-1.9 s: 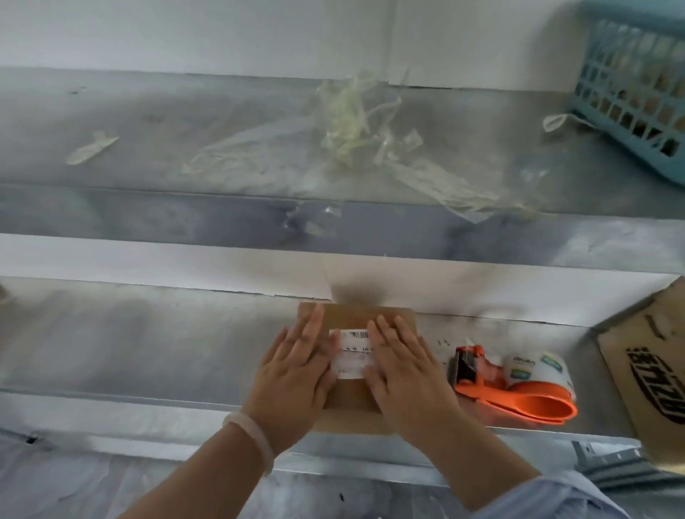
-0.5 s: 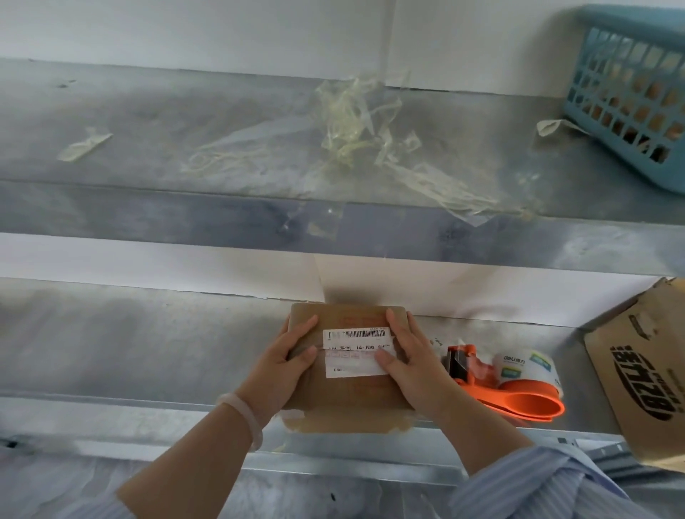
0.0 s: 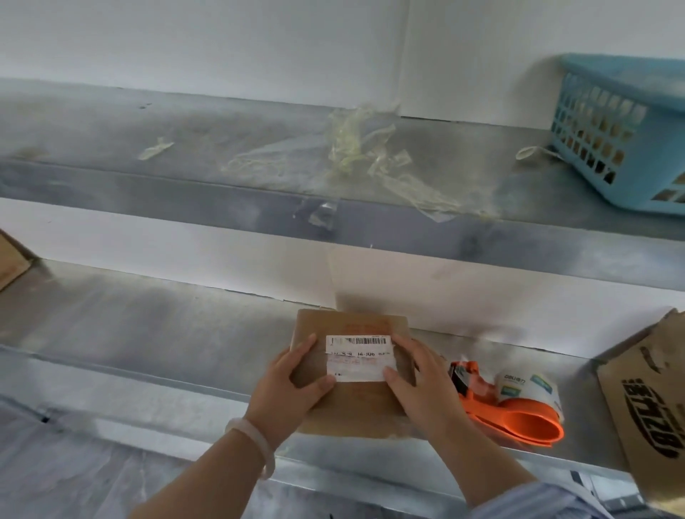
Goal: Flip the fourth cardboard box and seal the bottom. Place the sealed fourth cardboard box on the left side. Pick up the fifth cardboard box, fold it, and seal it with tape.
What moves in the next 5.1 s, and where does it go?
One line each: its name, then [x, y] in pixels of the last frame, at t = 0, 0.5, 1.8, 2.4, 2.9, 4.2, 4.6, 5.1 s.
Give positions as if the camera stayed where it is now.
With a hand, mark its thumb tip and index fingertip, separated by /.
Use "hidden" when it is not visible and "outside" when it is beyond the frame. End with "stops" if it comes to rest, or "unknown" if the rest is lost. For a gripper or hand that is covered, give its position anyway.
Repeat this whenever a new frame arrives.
small cardboard box with white label: [352, 375] [261, 372] [43, 311] [53, 315] [87, 304] [74, 284] [74, 284] hidden
left hand: [332, 376]/[316, 333] [228, 390]/[195, 350] outside outside outside outside [51, 352]/[97, 314] outside/[481, 513]
right hand: [384, 367]/[393, 330] [297, 382]/[302, 328] outside/[6, 249] outside/[17, 264] outside outside/[19, 272] [32, 394]/[120, 344] outside

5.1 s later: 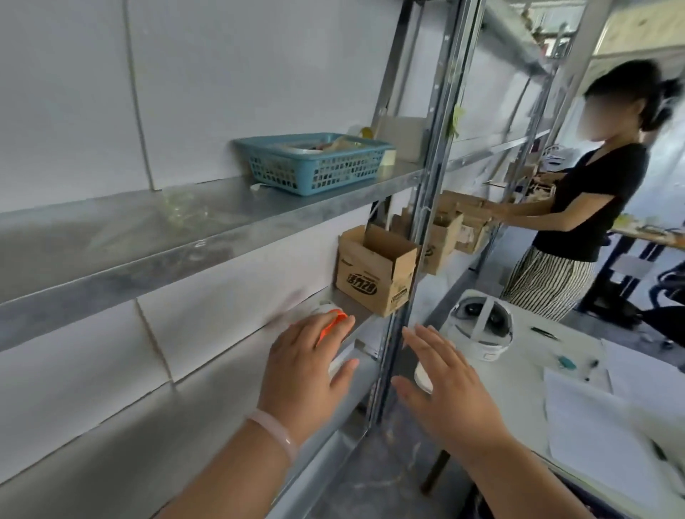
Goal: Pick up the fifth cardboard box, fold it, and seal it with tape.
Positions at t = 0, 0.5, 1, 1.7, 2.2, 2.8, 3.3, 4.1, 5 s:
cardboard box with black logo: [375, 271] [375, 271] [379, 264] [377, 270] [369, 266] [362, 267] [364, 267] [366, 258] [370, 256]
orange tape dispenser: [332, 321] [332, 321] [332, 321] [332, 321] [332, 321] [332, 321] [332, 321] [323, 325] [321, 302]
left hand: [351, 359]/[346, 320] [367, 299]/[365, 279] [369, 266]/[363, 258] [357, 260]/[343, 249] [363, 270]/[345, 263] [342, 276]/[322, 259] [341, 274]/[327, 262] [336, 317]/[315, 299] [329, 310]/[316, 288]
right hand: [394, 371]/[407, 318] [390, 294]/[402, 270] [394, 252]/[409, 255] [417, 262]/[409, 262] [391, 263]/[384, 257] [373, 268]/[375, 229] [371, 265]/[364, 252] [370, 259]/[350, 255] [368, 268]/[346, 259]

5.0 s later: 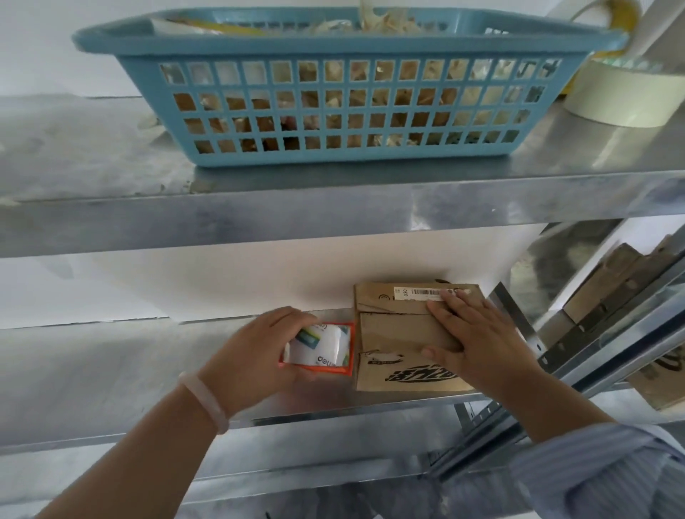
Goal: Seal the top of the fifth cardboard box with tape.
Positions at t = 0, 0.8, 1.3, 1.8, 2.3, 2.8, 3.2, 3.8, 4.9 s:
cardboard box with black logo: [415, 337] [442, 380] [442, 380] [442, 380] [442, 380] [442, 380] [442, 380] [405, 342] [403, 328]
orange tape dispenser: [316, 348] [392, 305] [421, 301] [437, 291] [445, 292] [452, 302] [489, 314] [496, 314] [493, 322]
left hand: [313, 371]/[319, 323] [378, 350]/[391, 323] [390, 328]/[405, 316] [415, 359]/[430, 288] [428, 324]/[415, 288] [414, 338]/[403, 298] [394, 318]/[377, 245] [380, 328]/[375, 304] [407, 326]/[374, 244]
right hand: [428, 345]/[430, 293] [438, 275]/[408, 284] [453, 294]/[414, 289] [460, 286]/[415, 274] [495, 286]/[428, 275] [495, 297]/[442, 290] [546, 330]/[492, 278] [538, 314]/[503, 280] [539, 336]/[496, 294]

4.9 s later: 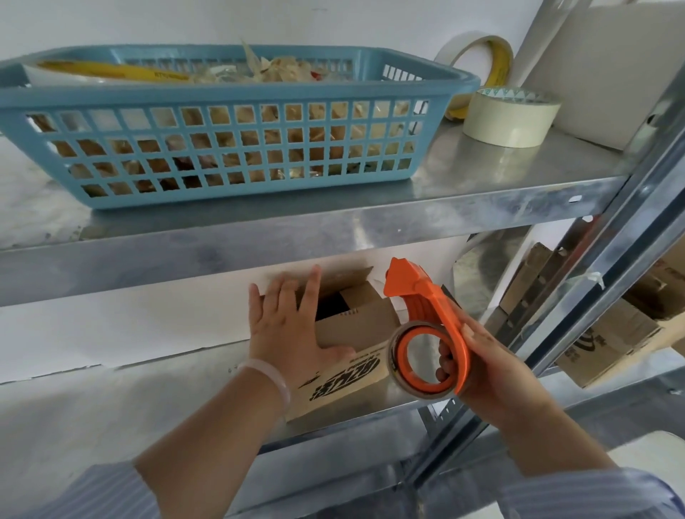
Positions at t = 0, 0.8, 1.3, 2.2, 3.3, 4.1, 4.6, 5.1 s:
cardboard box with black logo: [337, 348] [315, 375] [302, 376] [281, 387] [297, 388] stops
orange tape dispenser: [426, 330] [355, 319] [299, 319] [259, 331] [257, 338] [280, 343] [288, 341] [291, 341]
left hand: [353, 342]/[314, 264] [287, 354]/[290, 340] [262, 359]/[268, 346] [238, 356]/[244, 353] [191, 304]/[190, 326] [175, 341]/[185, 354] [218, 351]/[227, 360] [236, 363]/[230, 356]
right hand: [462, 339]/[430, 301] [379, 320]/[357, 277] [312, 313]/[297, 277] [284, 330]/[255, 293] [283, 342]/[250, 306] [296, 339]/[267, 309] [300, 337]/[265, 307] [305, 337]/[273, 306]

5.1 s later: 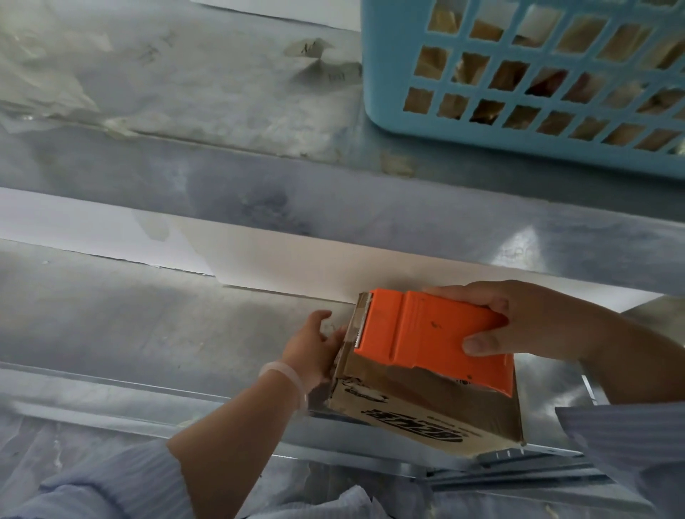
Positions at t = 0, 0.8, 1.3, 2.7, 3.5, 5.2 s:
cardboard box with black logo: [424, 390] [428, 388] [431, 388] [371, 371] [352, 377] [365, 368]
orange tape dispenser: [435, 339] [443, 336] [446, 337] [446, 337] [425, 336] [537, 401]
left hand: [344, 327]/[336, 316] [359, 305]/[364, 282] [382, 372]/[382, 296] [320, 359]/[334, 300] [334, 363]/[328, 294] [391, 376]/[416, 337]
right hand: [454, 341]/[423, 292] [482, 343]/[429, 289] [488, 345]/[434, 290] [491, 341]/[433, 283] [466, 340]/[412, 281] [503, 400]/[477, 336]

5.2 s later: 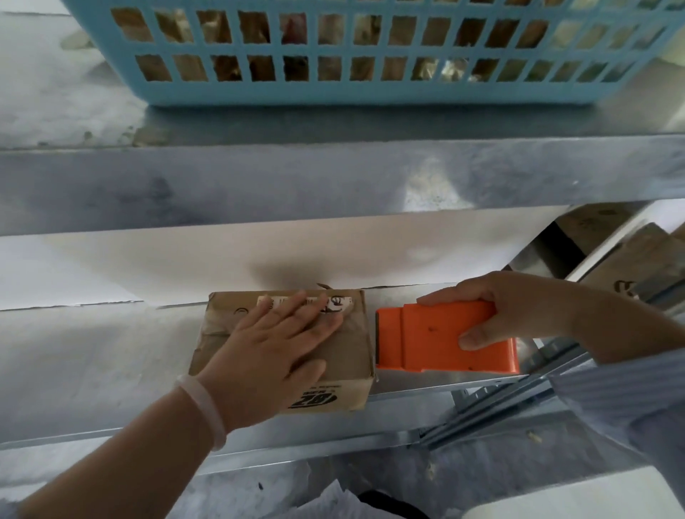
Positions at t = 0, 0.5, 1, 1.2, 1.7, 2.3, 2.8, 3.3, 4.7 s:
orange tape dispenser: [446, 338] [447, 355] [448, 372] [428, 375] [448, 321] [426, 330] [420, 330] stops
left hand: [318, 352]/[341, 310] [333, 387]/[335, 318] [334, 386]/[333, 322] [335, 387]/[336, 322] [334, 386]/[337, 320] [334, 387]/[336, 321] [334, 385]/[332, 324] [299, 325]/[298, 277] [253, 356]/[271, 326]

